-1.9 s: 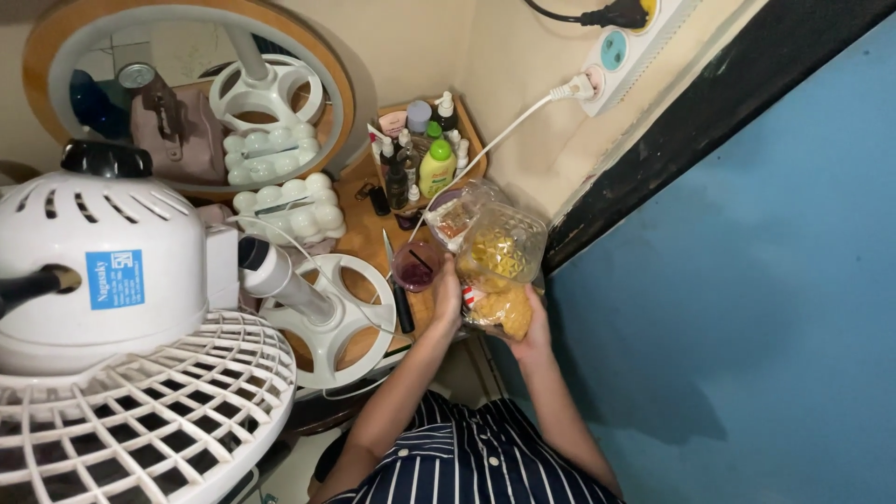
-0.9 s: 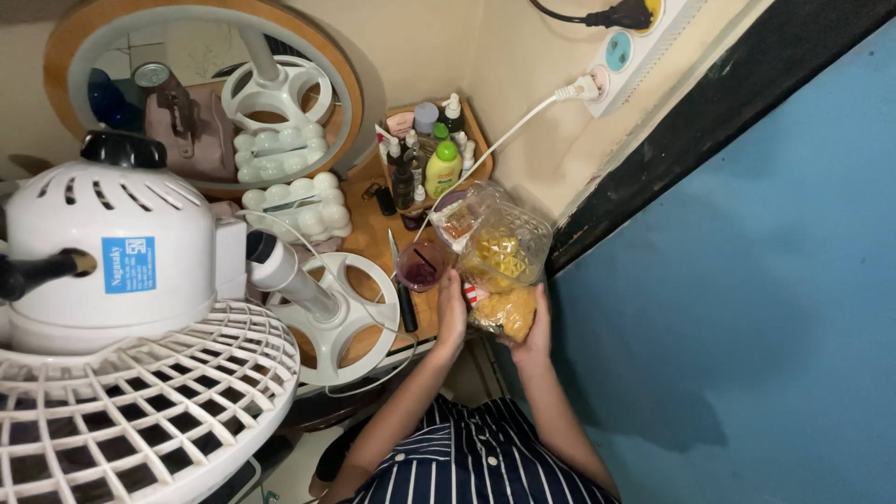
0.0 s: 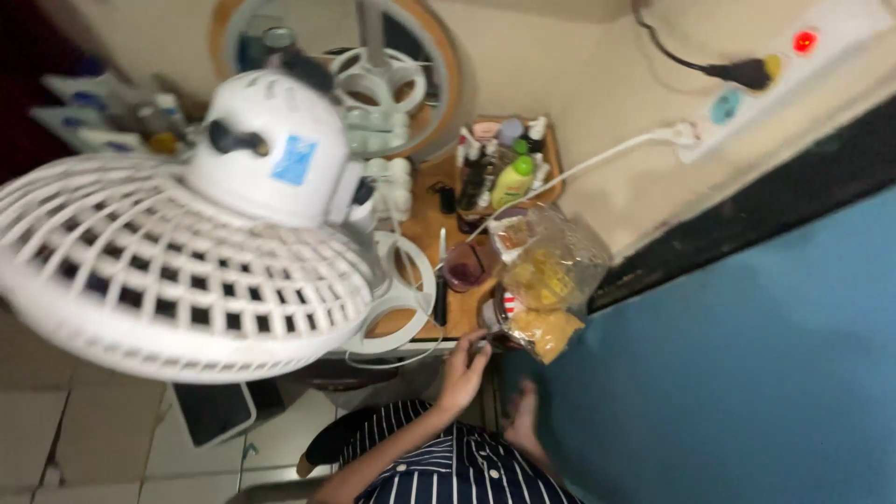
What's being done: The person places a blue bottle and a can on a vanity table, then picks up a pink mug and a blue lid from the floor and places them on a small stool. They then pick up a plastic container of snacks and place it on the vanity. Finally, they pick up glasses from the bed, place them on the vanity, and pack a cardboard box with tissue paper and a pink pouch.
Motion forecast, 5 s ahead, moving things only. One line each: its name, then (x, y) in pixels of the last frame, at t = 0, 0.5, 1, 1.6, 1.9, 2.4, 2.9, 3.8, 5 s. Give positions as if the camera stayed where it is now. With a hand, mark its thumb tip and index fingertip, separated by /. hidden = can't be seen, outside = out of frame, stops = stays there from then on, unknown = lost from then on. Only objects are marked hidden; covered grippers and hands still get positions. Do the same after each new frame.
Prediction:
black trash bin with white rim: (216, 410) (216, 410) (216, 410) (216, 410) (216, 410) (202, 415) (221, 363) (226, 306) outside
left hand: (487, 346)/(487, 331) (399, 400)/(393, 381) (261, 484)/(249, 463) outside (176, 493)/outside (153, 470)/(171, 469) (179, 403)/(191, 401) (197, 331)/(211, 332) outside
right hand: (529, 380)/(522, 376) (392, 420)/(381, 404) (276, 480)/(263, 476) (210, 453)/(214, 429) (215, 419)/(220, 393) (195, 377)/(208, 359) (224, 314)/(243, 304) (229, 280)/(241, 262) outside

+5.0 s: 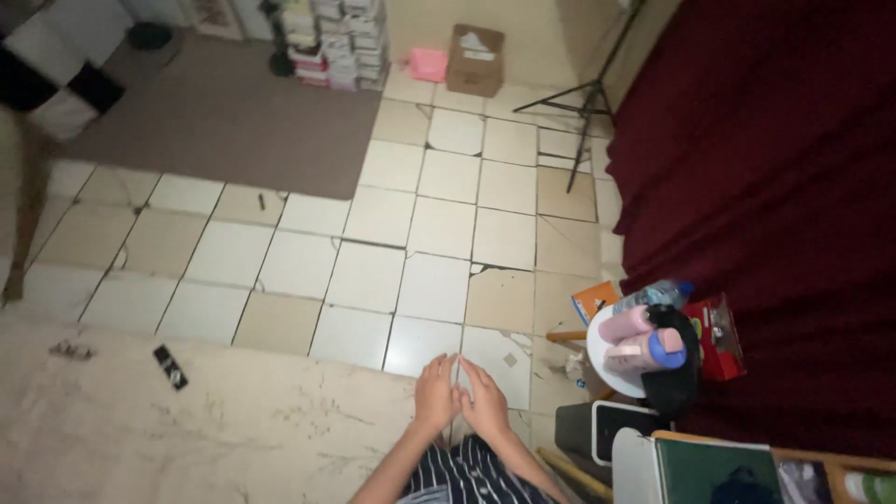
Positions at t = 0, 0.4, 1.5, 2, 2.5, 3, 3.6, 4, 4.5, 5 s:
small amber bottle with black cap: (260, 202) (260, 202) (260, 202) (260, 202) (260, 202) (260, 202) (251, 216) (245, 226) (186, 234) (144, 319)
left hand: (455, 384)/(456, 351) (439, 344)/(435, 313) (282, 142)/(288, 162) (222, 100)/(209, 94) (188, 91)/(179, 106) (254, 168)/(240, 187) (249, 214)/(243, 213) (238, 219)/(238, 234) (187, 225)/(196, 236) (131, 316)/(131, 313)
right hand: (466, 390)/(459, 355) (445, 337)/(432, 309) (289, 147)/(284, 145) (230, 81)/(212, 74) (176, 57)/(161, 67) (233, 166)/(229, 174) (256, 218)/(249, 219) (231, 226)/(232, 224) (185, 223)/(185, 225) (129, 307)/(121, 317)

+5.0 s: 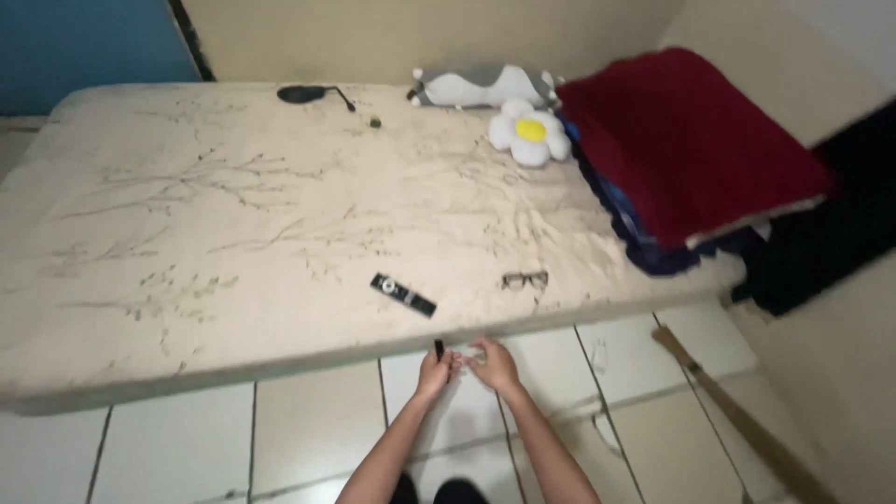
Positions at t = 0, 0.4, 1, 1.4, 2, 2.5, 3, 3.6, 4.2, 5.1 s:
small amber bottle with black cap: (440, 351) (465, 297) (411, 323) (360, 313) (391, 294) (304, 153) outside outside outside hidden
dark-framed eyeglasses: (525, 280) (521, 275) (443, 310) (385, 303) (409, 257) (357, 152) outside outside outside hidden
left hand: (451, 346)/(458, 352) (478, 282)/(477, 291) (440, 304)/(431, 299) (387, 290)/(385, 291) (406, 264)/(408, 272) (354, 87)/(337, 109) outside outside outside unknown
right hand: (464, 358)/(467, 343) (526, 286)/(518, 263) (438, 311)/(444, 304) (378, 319)/(389, 307) (402, 279)/(413, 262) (350, 174)/(341, 144) outside outside outside unknown

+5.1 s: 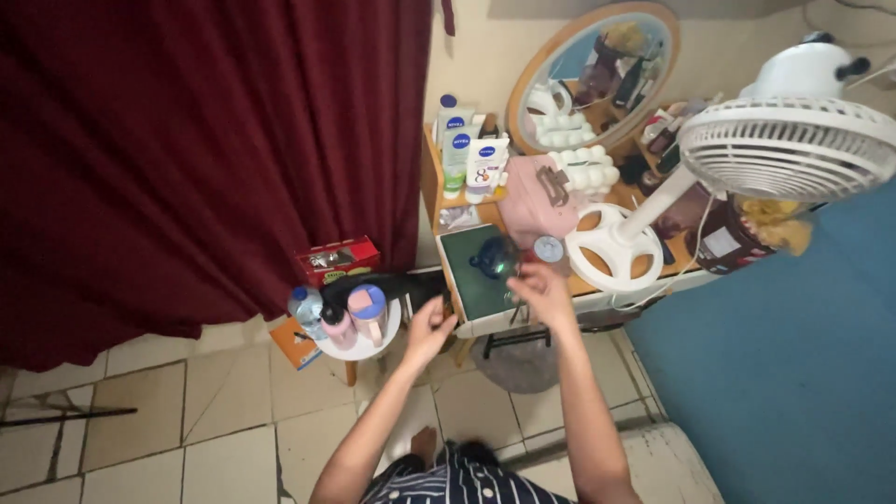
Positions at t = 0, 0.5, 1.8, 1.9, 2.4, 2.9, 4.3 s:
small amber bottle with black cap: (447, 304) (469, 219) (536, 110) (536, 104) (499, 155) (495, 158) hidden
dark-framed eyeglasses: (507, 269) (492, 204) (520, 131) (518, 119) hidden hidden (481, 225)
left hand: (456, 316)/(448, 295) (480, 221)/(475, 205) (531, 134)/(531, 112) (523, 119)/(528, 95) (498, 184)/(502, 147) (496, 191)/(497, 158) (544, 380)/(569, 388)
right hand: (509, 280)/(519, 265) (508, 206)/(507, 200) (533, 113)/(534, 94) (531, 109)/(536, 94) (499, 158)/(494, 147) (496, 163)/(491, 150) (561, 384)/(570, 357)

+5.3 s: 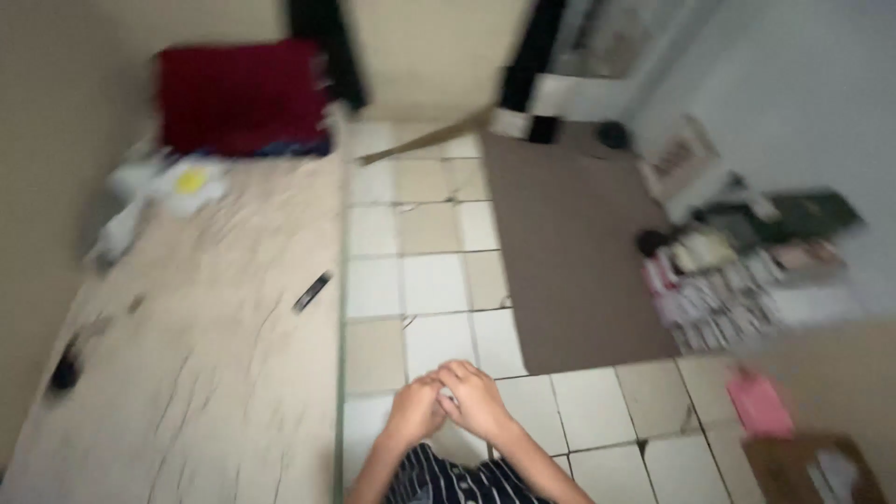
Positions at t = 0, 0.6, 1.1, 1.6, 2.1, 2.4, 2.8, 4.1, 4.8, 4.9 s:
brown cardboard box: (812, 472) (812, 472) (812, 472) (812, 472) (812, 472) (812, 472) (833, 488) (642, 445) (618, 442) (616, 441)
left hand: (439, 402)/(447, 383) (570, 388)/(599, 388) (666, 347)/(693, 351) (764, 350)/(811, 363) (778, 339)/(799, 354) (784, 399)/(796, 407) (801, 440)/(795, 444) (681, 424)/(697, 433) (646, 396)/(670, 417) (653, 398)/(672, 417)
right hand: (443, 395)/(432, 378) (586, 383)/(593, 366) (688, 363)/(703, 362) (794, 360)/(813, 364) (801, 359)/(814, 367) (794, 401)/(805, 413) (825, 444)/(845, 473) (641, 410)/(641, 415) (631, 408)/(636, 427) (640, 411)/(645, 430)

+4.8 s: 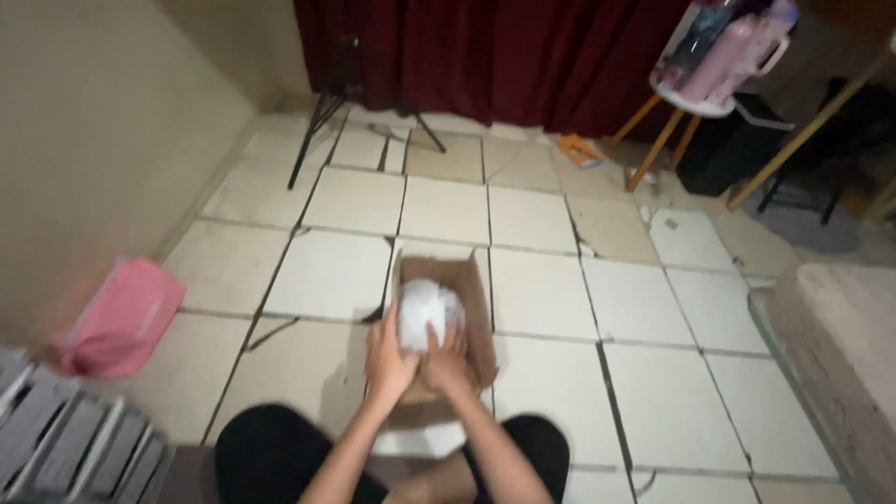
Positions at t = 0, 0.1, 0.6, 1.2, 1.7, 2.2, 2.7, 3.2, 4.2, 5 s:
left hand: (411, 353)/(392, 305) (389, 352)/(381, 309) (384, 347)/(374, 305) (412, 305)/(408, 260) (417, 311)/(411, 265) (460, 311)/(439, 284) (452, 301)/(435, 284) (431, 300)/(426, 268) (437, 298)/(430, 280) (417, 312)/(424, 302)
right hand: (424, 354)/(428, 325) (412, 345)/(418, 315) (413, 340)/(417, 311) (423, 277)/(438, 232) (436, 267)/(429, 226) (418, 239)/(419, 220) (423, 248)/(426, 226) (434, 291)/(434, 276) (475, 259)/(488, 240) (406, 318)/(419, 324)

